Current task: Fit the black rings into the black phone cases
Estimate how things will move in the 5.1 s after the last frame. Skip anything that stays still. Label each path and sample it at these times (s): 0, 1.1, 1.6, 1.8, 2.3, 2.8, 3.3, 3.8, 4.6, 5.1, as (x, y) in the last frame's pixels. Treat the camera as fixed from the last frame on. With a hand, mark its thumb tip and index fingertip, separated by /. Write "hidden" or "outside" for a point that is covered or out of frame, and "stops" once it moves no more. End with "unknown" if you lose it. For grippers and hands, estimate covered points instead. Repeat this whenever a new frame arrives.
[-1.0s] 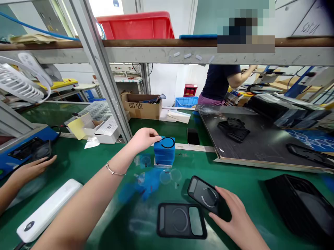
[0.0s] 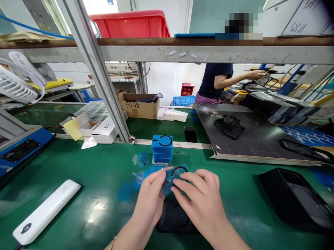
black ring: (179, 175) (171, 174) (171, 145) (158, 136) (158, 140) (155, 154) (178, 200) (183, 207) (194, 203) (182, 213)
blue backing film: (171, 177) (168, 178) (165, 145) (156, 139) (156, 144) (153, 160) (176, 207) (175, 213) (158, 178) hidden
clear plastic disc: hidden hidden hidden hidden (166, 133) (193, 170) stops
left hand: (169, 170)/(173, 169) (164, 188)/(163, 175) (167, 151)/(164, 133) (157, 137)/(154, 123) (153, 145)/(152, 132) (149, 160)/(148, 140) (170, 205)/(176, 186) (185, 199)/(179, 206) (158, 189)/(159, 175) (168, 235)/(170, 209)
right hand: (176, 185)/(173, 183) (172, 196)/(169, 197) (169, 158)/(168, 164) (161, 138)/(162, 144) (168, 126)/(171, 128) (196, 177)/(195, 178) (181, 193)/(181, 193) (189, 206)/(180, 197) (194, 202)/(196, 200) (189, 203)/(197, 208)

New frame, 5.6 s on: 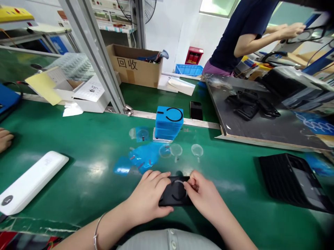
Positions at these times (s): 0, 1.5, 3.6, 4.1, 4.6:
bunch of black phone cases: hidden (254, 106) (254, 92) (251, 91) (270, 168)
left hand: (171, 210)/(172, 186) (162, 210)/(174, 184) unknown
right hand: (186, 183)/(194, 187) (187, 211)/(177, 204) (241, 99)/(246, 91) (234, 101)/(236, 97) (254, 190)/(247, 187)

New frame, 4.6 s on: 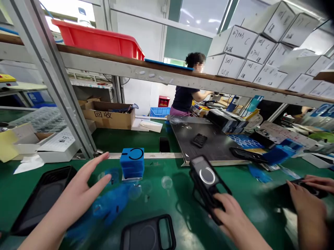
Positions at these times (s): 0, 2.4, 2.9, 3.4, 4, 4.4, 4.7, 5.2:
black phone case: hidden hidden (136, 238) (136, 238) (136, 238) (136, 238) (136, 238) (127, 228)
black ring: hidden (138, 155) (137, 156) (140, 156) (147, 222) (149, 226) (166, 213) (153, 239)
blue backing film: hidden (134, 156) (133, 157) (138, 157) (142, 231) (148, 219) (122, 201) hidden
bunch of black phone cases: (209, 186) (201, 212) stops
left hand: (113, 167)/(112, 151) (105, 192)/(105, 191) (132, 150)/(128, 155) (131, 155)/(129, 163) (145, 215)/(145, 220) (143, 202)/(144, 212) (122, 203)/(126, 195) outside/(142, 216)

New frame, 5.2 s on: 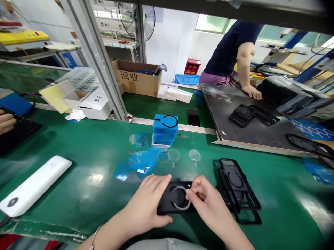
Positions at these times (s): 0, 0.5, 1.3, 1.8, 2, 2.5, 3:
black phone case: (176, 197) (167, 192) (177, 197) (188, 198) (192, 199) (202, 204) (198, 204)
black phone case: (236, 181) (236, 181) (236, 181) (233, 179) (237, 181) (242, 180) (228, 178)
left hand: (166, 219)/(172, 178) (165, 219)/(170, 188) (165, 215)/(172, 192) (160, 210)/(171, 183) (170, 218)/(179, 184) (171, 215)/(188, 186) (169, 215)/(184, 185)
right hand: (188, 188)/(194, 192) (184, 189)/(187, 196) (185, 214)/(176, 205) (222, 192)/(223, 177) (231, 192)/(244, 178) (240, 195)/(257, 177) (231, 196)/(248, 177)

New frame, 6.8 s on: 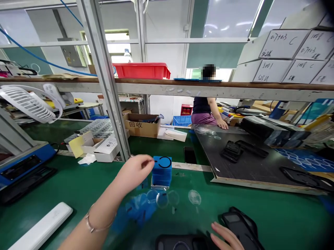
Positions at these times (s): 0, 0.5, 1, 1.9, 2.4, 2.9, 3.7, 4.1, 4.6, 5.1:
black phone case: (182, 243) (182, 243) (182, 243) (182, 243) (178, 249) (175, 248) (177, 248) (178, 249) outside outside
black ring: (164, 162) (164, 162) (167, 167) (179, 229) outside outside outside stops
blue backing film: (162, 162) (162, 163) (164, 169) (170, 216) hidden hidden hidden hidden hidden hidden
left hand: (152, 166)/(154, 166) (159, 156)/(157, 161) (163, 165)/(159, 174) (167, 199)/(166, 213) outside/(175, 244) outside outside outside/(180, 248) outside/(183, 247) outside/(184, 249)

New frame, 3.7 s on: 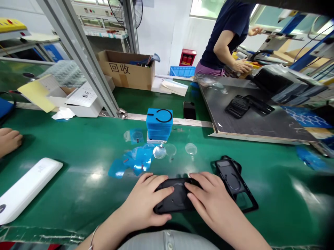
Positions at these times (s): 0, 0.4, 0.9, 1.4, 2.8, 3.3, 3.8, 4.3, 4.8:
black phone case: (176, 195) (178, 196) (179, 197) (180, 197) (196, 186) (190, 188) (199, 209) (188, 192) (188, 199)
black ring: (178, 194) (178, 194) (178, 194) (178, 194) (183, 174) (179, 177) (185, 189) (180, 186) (178, 195)
left hand: (168, 215)/(173, 191) (166, 215)/(176, 187) (166, 215)/(179, 186) (167, 215)/(180, 188) (179, 179)/(174, 158) (171, 172)/(171, 160) (169, 192)/(157, 152) (167, 204)/(175, 173) (164, 209)/(176, 178)
right hand: (192, 192)/(185, 186) (193, 199)/(183, 191) (193, 198)/(182, 188) (190, 205)/(182, 191) (187, 180)/(183, 183) (183, 182)/(177, 184) (191, 177)/(182, 173) (190, 180)/(184, 170) (193, 216)/(186, 174)

